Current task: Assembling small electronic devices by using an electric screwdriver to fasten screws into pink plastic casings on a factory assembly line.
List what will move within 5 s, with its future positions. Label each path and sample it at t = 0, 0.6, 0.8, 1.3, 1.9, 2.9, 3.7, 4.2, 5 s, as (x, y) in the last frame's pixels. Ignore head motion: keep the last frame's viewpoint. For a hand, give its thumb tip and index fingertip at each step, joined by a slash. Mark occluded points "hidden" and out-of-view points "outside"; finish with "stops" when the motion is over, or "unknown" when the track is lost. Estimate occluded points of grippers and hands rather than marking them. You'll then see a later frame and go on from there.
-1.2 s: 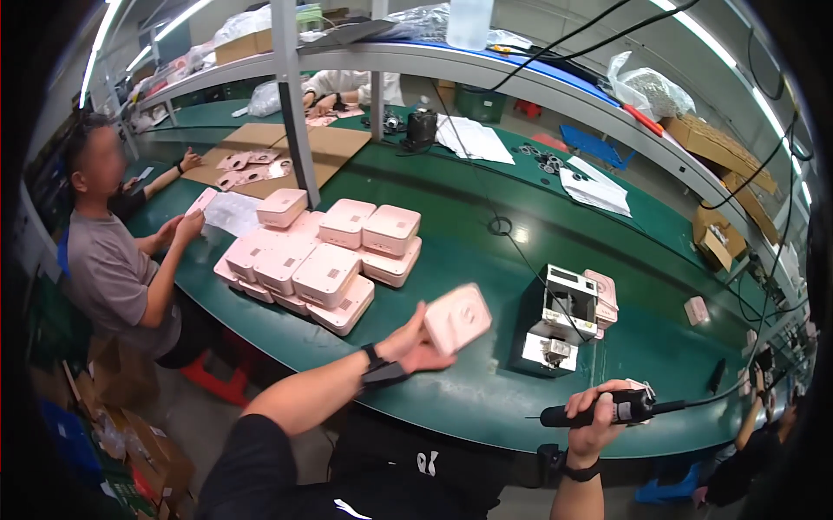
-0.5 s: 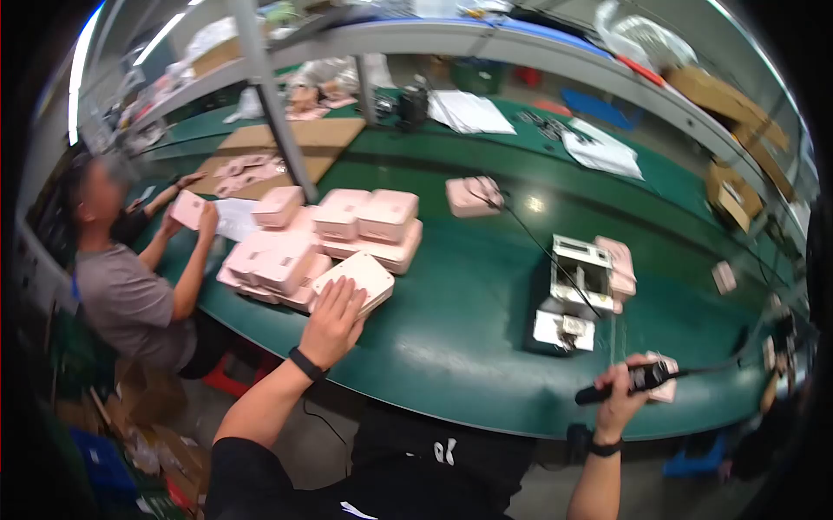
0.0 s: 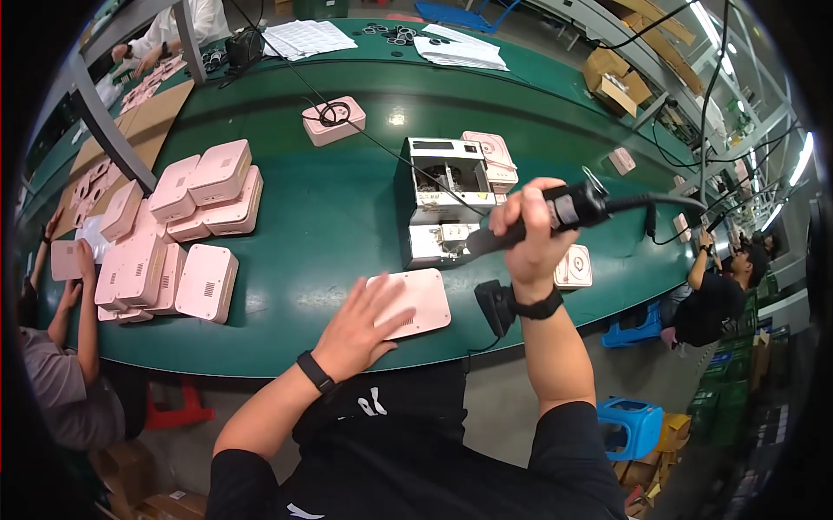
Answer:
black electric screwdriver: (540, 218) (505, 232) (507, 233) (530, 223) (498, 227) (516, 226) (473, 245) (513, 202) (519, 279)
pink plastic casing: (407, 303) (408, 301) (407, 299) (419, 302) (424, 298) (439, 299) (438, 302) (409, 298) (408, 294)
left hand: (387, 341)/(409, 305) (389, 336)/(401, 283) (388, 337)/(400, 284) (401, 336)/(413, 285) (410, 332)/(421, 282) (425, 332)/(437, 281) (429, 329)/(439, 283) (393, 332)/(402, 282) (389, 330)/(397, 280)
right hand: (530, 191)/(528, 190) (492, 212)/(493, 210) (488, 219)/(491, 216) (510, 202)/(510, 196) (481, 209)/(479, 208) (500, 203)/(497, 196) (447, 227)/(453, 217) (506, 180)/(505, 179) (493, 274)/(499, 265)

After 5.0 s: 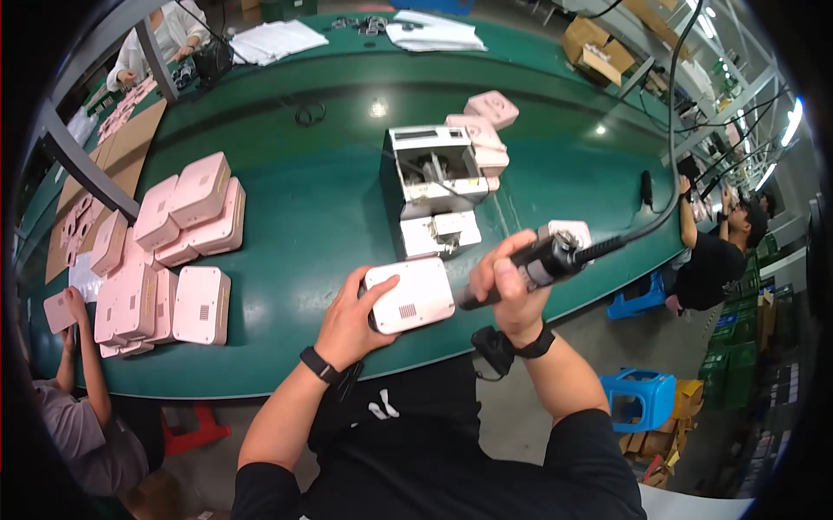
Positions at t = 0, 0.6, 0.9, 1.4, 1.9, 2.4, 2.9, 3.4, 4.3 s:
black electric screwdriver: (525, 272) (519, 194) (522, 283) (489, 310) (537, 207) (479, 304) (456, 325) (526, 282) (523, 275)
pink plastic casing: (410, 294) (411, 298) (406, 294) (405, 295) (421, 300) (421, 295) (424, 295) (328, 267) (323, 93)
pink plastic casing: (202, 305) (202, 305) (202, 305) (202, 305) (202, 305) (202, 305) (202, 305) (202, 305) (300, 319)
left hand: (394, 332)/(397, 280) (398, 330)/(400, 279) (398, 329)/(400, 276) (397, 329)/(399, 278) (410, 332)/(416, 282) (415, 329)/(420, 279) (424, 328)/(425, 279) (301, 269)/(332, 269) (314, 364)/(316, 329)
right hand: (496, 269)/(502, 258) (504, 175)/(501, 174) (511, 265)/(503, 249) (465, 313)/(469, 290) (534, 180)/(525, 174) (459, 311)/(455, 278) (426, 335)/(437, 301) (520, 260)/(524, 250) (505, 263)/(513, 255)

